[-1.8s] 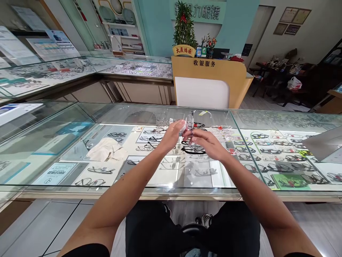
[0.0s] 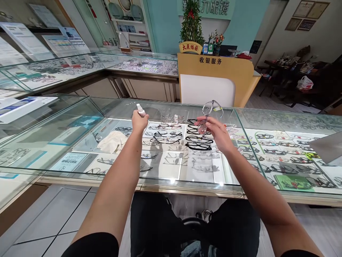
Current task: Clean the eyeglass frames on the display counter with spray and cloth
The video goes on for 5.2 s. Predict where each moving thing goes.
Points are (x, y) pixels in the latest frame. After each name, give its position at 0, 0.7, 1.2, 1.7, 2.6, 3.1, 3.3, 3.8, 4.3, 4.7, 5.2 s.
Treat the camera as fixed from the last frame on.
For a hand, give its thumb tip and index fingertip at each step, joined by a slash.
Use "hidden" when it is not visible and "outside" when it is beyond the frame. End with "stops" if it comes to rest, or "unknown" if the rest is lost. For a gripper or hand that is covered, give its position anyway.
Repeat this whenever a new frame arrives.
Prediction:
clear-framed eyeglasses: (206, 117) (206, 119) (206, 119) (206, 119) (205, 118) (209, 117) (214, 115) (219, 116) (223, 121) (223, 121) (219, 126)
beige cleaning cloth: (112, 142) (118, 149) hidden hidden (92, 133) (158, 133) (182, 135) (210, 130) (207, 139) (211, 163) (213, 169)
left hand: (148, 115)/(143, 112) (131, 143)/(122, 145) unknown
right hand: (205, 123)/(197, 120) (205, 123)/(197, 121) (205, 124)/(197, 122) (204, 125)/(196, 123) (204, 125)/(196, 123) (209, 124)/(199, 121) (218, 121)/(205, 118) (222, 126)/(207, 124) (230, 126)/(213, 128) (231, 126)/(214, 130) (227, 129)/(210, 134)

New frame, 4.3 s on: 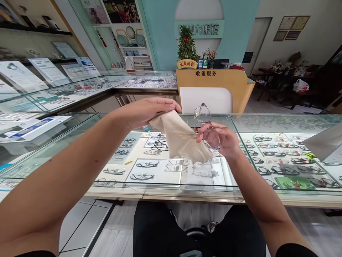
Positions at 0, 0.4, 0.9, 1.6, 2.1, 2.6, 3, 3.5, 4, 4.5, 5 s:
clear-framed eyeglasses: (207, 126) (208, 126) (205, 130) (204, 130) (214, 119) (203, 121) (200, 121) (198, 123) (198, 124) (199, 123) (209, 116)
beige cleaning cloth: (181, 137) (187, 153) (190, 159) (190, 163) (180, 141) (185, 129) (186, 129) (188, 123) (195, 117) (196, 117) (211, 111)
left hand: (180, 109)/(180, 114) (184, 144)/(173, 145) (190, 151)/(183, 153) (190, 152)/(183, 156) (184, 124)/(182, 128) (192, 117)/(184, 122) (192, 115)/(185, 121) (196, 114)/(190, 111) (202, 113)/(195, 117) (204, 114)/(197, 115) (210, 115)/(207, 115)
right hand: (213, 129)/(200, 132) (215, 129)/(202, 134) (211, 132)/(199, 137) (210, 132)/(198, 137) (220, 120)/(209, 120) (206, 126)/(196, 126) (201, 126)/(193, 126) (198, 128)/(190, 128) (197, 127)/(190, 129) (199, 127)/(193, 130) (209, 122)/(200, 123)

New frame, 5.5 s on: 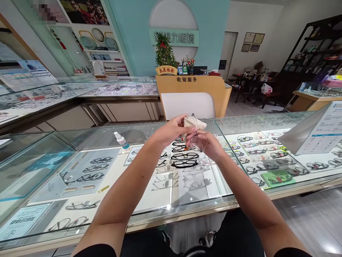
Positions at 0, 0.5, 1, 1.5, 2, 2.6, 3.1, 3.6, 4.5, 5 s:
clear-framed eyeglasses: (194, 130) (195, 129) (192, 130) (196, 128) (192, 126) (179, 118) (183, 118) (181, 119) (182, 104) (182, 106)
beige cleaning cloth: (194, 124) (194, 124) (195, 124) (200, 124) (191, 120) (176, 110) (176, 112) (176, 118) (183, 124) (183, 123)
left hand: (200, 130)/(193, 127) (195, 128)/(192, 125) (195, 123)/(191, 123) (200, 125)/(192, 127) (196, 122)/(188, 119) (180, 109)/(176, 112) (175, 109)/(177, 116) (182, 110)/(174, 118) (183, 109)/(183, 123) (191, 116)/(187, 120)
right hand: (197, 136)/(188, 139) (197, 135)/(188, 137) (193, 133)/(187, 138) (195, 130)/(188, 137) (192, 128)/(187, 137) (177, 120)/(177, 133) (182, 119)/(182, 133) (181, 121)/(179, 135) (183, 106)/(172, 108) (183, 105)/(174, 108)

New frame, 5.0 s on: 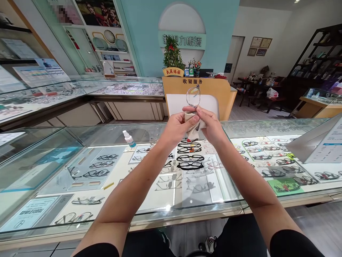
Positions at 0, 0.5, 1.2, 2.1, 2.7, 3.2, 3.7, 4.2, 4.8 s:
clear-framed eyeglasses: (194, 108) (199, 104) (197, 101) (195, 103) (193, 103) (197, 101) (212, 101) (205, 117) (207, 117)
beige cleaning cloth: (193, 125) (197, 120) (196, 120) (195, 122) (192, 122) (196, 122) (169, 121) (177, 121) (177, 121)
left hand: (203, 118)/(196, 123) (207, 121)/(203, 115) (199, 114)/(197, 120) (193, 108)/(189, 122) (198, 112)/(194, 112) (194, 112)/(193, 122) (179, 105)/(172, 117) (202, 130)/(189, 99) (201, 125)/(190, 102)
right hand: (196, 108)/(186, 109) (203, 102)/(191, 104) (200, 98)/(187, 105) (195, 101)/(182, 105) (194, 100)/(180, 105) (198, 99)/(186, 105) (216, 97)/(207, 110) (204, 114)/(206, 130) (206, 114)/(207, 129)

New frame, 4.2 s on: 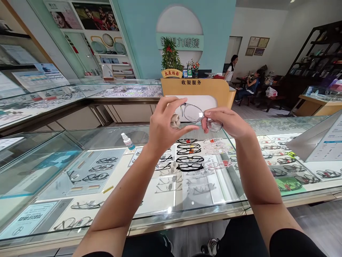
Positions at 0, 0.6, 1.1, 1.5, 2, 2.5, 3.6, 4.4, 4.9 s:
clear-framed eyeglasses: (203, 118) (205, 118) (191, 103) (184, 97) (185, 97) (183, 97) stops
beige cleaning cloth: (175, 122) (175, 123) (157, 115) (150, 112) stops
left hand: (200, 131)/(187, 100) (199, 126)/(188, 103) (183, 111)/(167, 90) (178, 107)/(159, 89) stops
right hand: (202, 114)/(204, 131) (204, 115)/(205, 130) (198, 114)/(206, 87) (195, 108)/(202, 94) (197, 105)/(203, 92) (196, 105)/(201, 93) (196, 104)/(203, 92) (195, 106)/(201, 96) (194, 106)/(202, 96)

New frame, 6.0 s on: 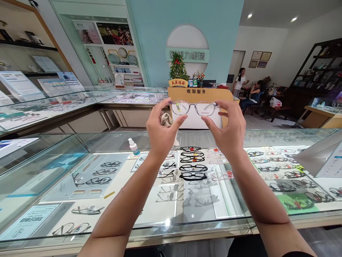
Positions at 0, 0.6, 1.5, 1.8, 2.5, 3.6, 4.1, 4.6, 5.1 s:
clear-framed eyeglasses: (192, 109) (191, 108) (191, 108) (191, 108) (193, 110) (194, 114) (201, 123) (204, 115) (199, 116)
beige cleaning cloth: (166, 121) (166, 121) (164, 120) (164, 120) (167, 123) (171, 124) (177, 128) (175, 125) (185, 129)
left hand: (188, 115)/(172, 100) (190, 116)/(171, 98) (186, 117)/(166, 99) (186, 118)/(166, 99) (190, 119)/(172, 100) (194, 123)/(174, 100) (201, 134)/(188, 106) (196, 121)/(188, 117) (205, 124)/(201, 125)
right hand: (202, 116)/(211, 102) (201, 117)/(210, 103) (213, 108)/(212, 105) (213, 107)/(212, 105) (217, 107)/(212, 102) (216, 116)/(211, 111) (203, 123)/(202, 127) (206, 116)/(204, 119) (201, 121)/(200, 121)

